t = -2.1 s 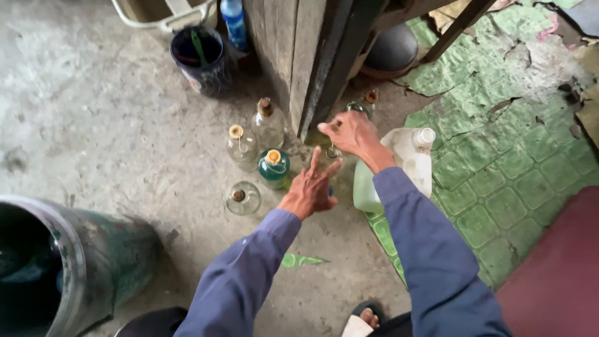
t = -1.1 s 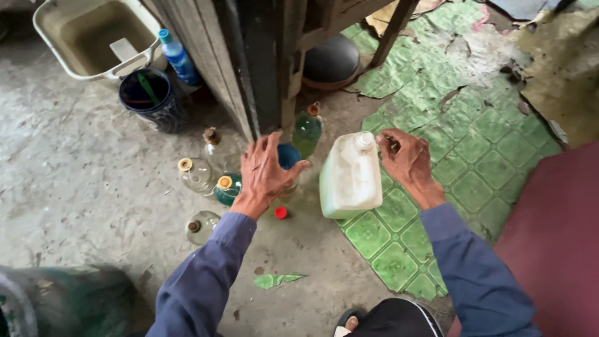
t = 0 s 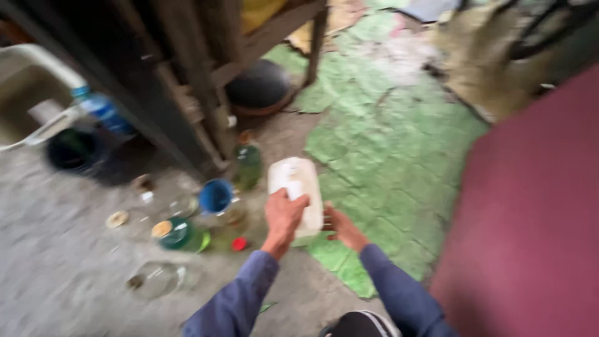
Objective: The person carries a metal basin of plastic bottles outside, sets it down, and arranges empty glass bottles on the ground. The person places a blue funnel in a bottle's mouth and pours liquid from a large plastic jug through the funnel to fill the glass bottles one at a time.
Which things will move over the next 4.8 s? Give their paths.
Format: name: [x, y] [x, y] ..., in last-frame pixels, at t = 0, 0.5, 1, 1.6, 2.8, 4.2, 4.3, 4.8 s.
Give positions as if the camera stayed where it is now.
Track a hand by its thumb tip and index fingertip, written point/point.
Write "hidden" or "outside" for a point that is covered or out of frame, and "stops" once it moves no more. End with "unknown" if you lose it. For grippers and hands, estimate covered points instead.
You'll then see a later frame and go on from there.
large white plastic jug: [296, 198] [297, 213] [297, 220] [302, 219] [311, 213] stops
left hand: [306, 199]/[296, 201] [285, 207]/[284, 209] [256, 218]/[261, 218] [256, 217]/[261, 220] [256, 220]/[260, 224] stops
right hand: [322, 193]/[306, 206] [331, 200]/[311, 196] [335, 199]/[318, 202] [342, 197]/[328, 198] [353, 188]/[342, 191] [357, 184]/[347, 189] stops

